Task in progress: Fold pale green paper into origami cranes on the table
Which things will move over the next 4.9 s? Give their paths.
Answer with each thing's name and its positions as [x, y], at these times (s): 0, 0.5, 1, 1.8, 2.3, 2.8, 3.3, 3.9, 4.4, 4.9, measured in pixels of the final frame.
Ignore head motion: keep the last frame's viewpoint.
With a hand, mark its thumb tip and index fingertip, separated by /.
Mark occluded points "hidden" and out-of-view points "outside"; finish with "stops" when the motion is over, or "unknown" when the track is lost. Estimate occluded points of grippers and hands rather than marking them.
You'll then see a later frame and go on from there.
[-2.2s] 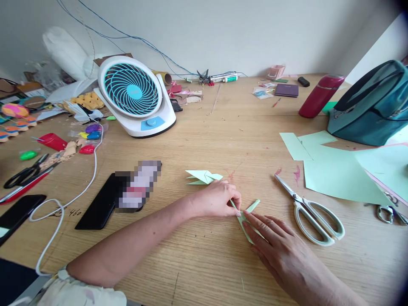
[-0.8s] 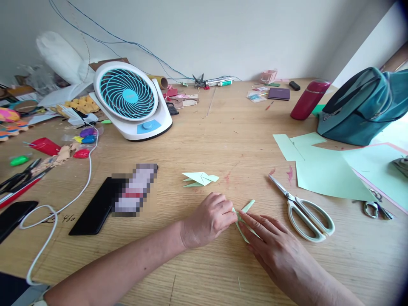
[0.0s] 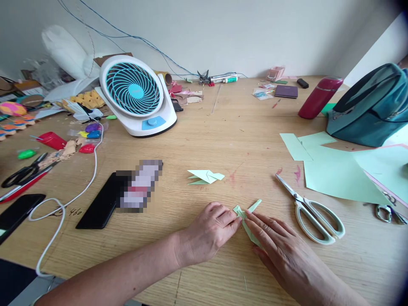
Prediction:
left hand: [233, 232]/[244, 222] [231, 230]/[241, 224] [233, 229]/[244, 223] [233, 230]/[246, 222] [234, 230]/[245, 221] [230, 240]/[242, 221] [229, 239]/[240, 217] [233, 242]/[240, 222] [230, 254]/[236, 227] [224, 250]/[230, 222]
right hand: [257, 242]/[241, 220] [255, 242]/[241, 223] [255, 238]/[240, 221] [256, 237]/[241, 226] [255, 237]/[243, 231] stops

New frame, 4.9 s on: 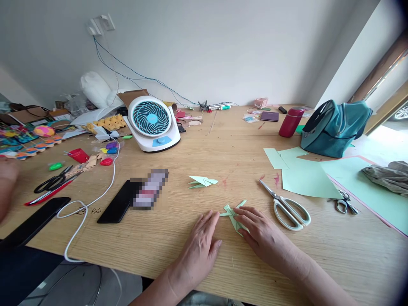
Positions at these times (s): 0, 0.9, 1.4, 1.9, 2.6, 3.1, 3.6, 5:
pale green origami crane: [233, 218] [234, 221] [234, 209] [223, 180] [232, 194] [240, 200] [240, 212] [237, 213]
left hand: [216, 239]/[221, 215] [219, 216]/[224, 201] [244, 208]/[237, 210] [228, 176]/[227, 181] [238, 190]/[234, 193] [239, 200]/[237, 206] [232, 210]/[236, 215] [233, 216]/[232, 221]
right hand: [240, 227]/[231, 222] [244, 210]/[241, 212] [245, 198]/[240, 199] [280, 211]/[279, 214] [238, 193]/[238, 202] [242, 197]/[243, 207] [241, 208]/[244, 218] [244, 219]/[243, 230]

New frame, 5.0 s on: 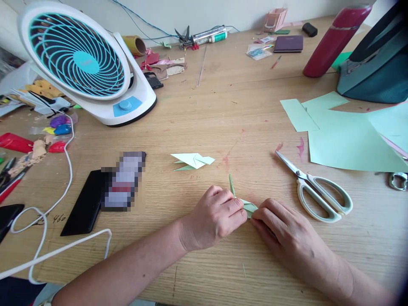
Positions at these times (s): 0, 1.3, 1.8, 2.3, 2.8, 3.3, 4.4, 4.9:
left hand: [241, 212]/[239, 217] [244, 212]/[241, 215] [242, 210]/[241, 214] [241, 212]/[241, 215] [241, 211]/[241, 214] [240, 211]/[241, 216] [237, 209]/[242, 207] [237, 211]/[243, 208]
right hand: [257, 218]/[256, 229] [265, 218]/[267, 229] [261, 216]/[268, 227] [260, 215]/[267, 226] [263, 216]/[271, 229] [265, 216]/[271, 229] [271, 225]/[261, 232] [270, 225]/[261, 232]

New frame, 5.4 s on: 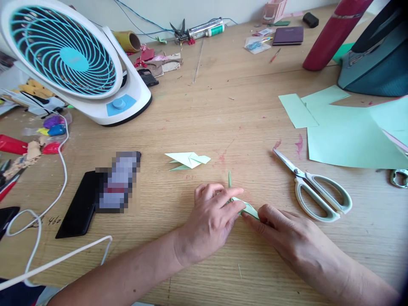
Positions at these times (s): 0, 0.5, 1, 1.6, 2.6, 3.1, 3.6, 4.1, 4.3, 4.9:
pale green origami crane: [246, 207] [245, 207] [246, 208] [246, 207] [241, 200] [247, 199] [248, 201] [241, 211] [242, 204] [241, 206]
left hand: [234, 210]/[245, 207] [238, 237]/[248, 210] [241, 243]/[248, 211] [240, 244]/[251, 213] [232, 230]/[251, 219] [236, 231]/[250, 219] [238, 233]/[247, 222] [243, 244]/[238, 221] [237, 230]/[238, 218] [233, 219]/[235, 217]
right hand: [264, 226]/[260, 234] [277, 225]/[255, 223] [280, 241]/[253, 228] [281, 238]/[254, 226] [282, 240]/[261, 229] [271, 242]/[251, 223] [277, 238]/[257, 223] [259, 220]/[249, 214] [255, 212]/[246, 211] [251, 210]/[246, 214]

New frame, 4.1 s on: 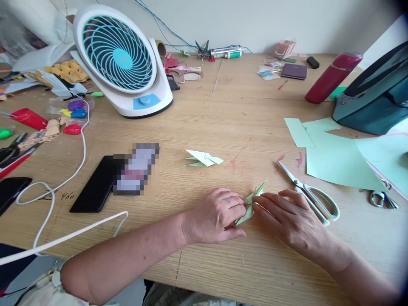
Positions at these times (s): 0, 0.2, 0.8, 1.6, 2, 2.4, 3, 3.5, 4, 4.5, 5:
left hand: [248, 235]/[244, 216] [244, 223]/[245, 214] [241, 213]/[242, 212] [241, 208]/[239, 211] [239, 209]/[238, 211] [236, 209]/[231, 214] [231, 207]/[226, 209] [221, 205]/[220, 208] [229, 207]/[225, 209] [229, 204]/[225, 209] [225, 205]/[224, 208]
right hand: [266, 214]/[255, 210] [261, 209]/[252, 208] [257, 207]/[252, 211] [259, 208]/[251, 211] [257, 208]/[251, 213] [255, 213]/[252, 218] [255, 208]/[251, 218] [254, 213]/[252, 217] [254, 211]/[252, 217] [252, 210]/[252, 215] [247, 207]/[253, 216]

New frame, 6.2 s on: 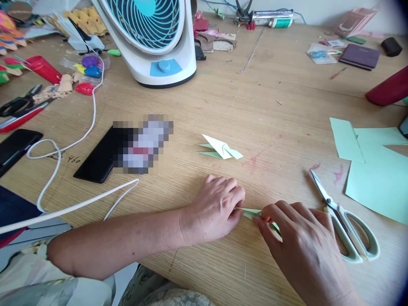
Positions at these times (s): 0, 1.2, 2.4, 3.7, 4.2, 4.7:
pale green origami crane: [256, 214] [266, 219] [264, 216] [271, 217] [269, 218] [266, 217]
left hand: [239, 208]/[240, 207] [251, 281]/[252, 217] [251, 279]/[258, 221] [248, 277]/[253, 216] [247, 279]/[253, 217] [237, 261]/[244, 210]
right hand: [260, 215]/[268, 226] [281, 227]/[273, 229] [288, 235]/[263, 230] [263, 247]/[255, 223] [255, 246]/[253, 221] [255, 248]/[255, 221]

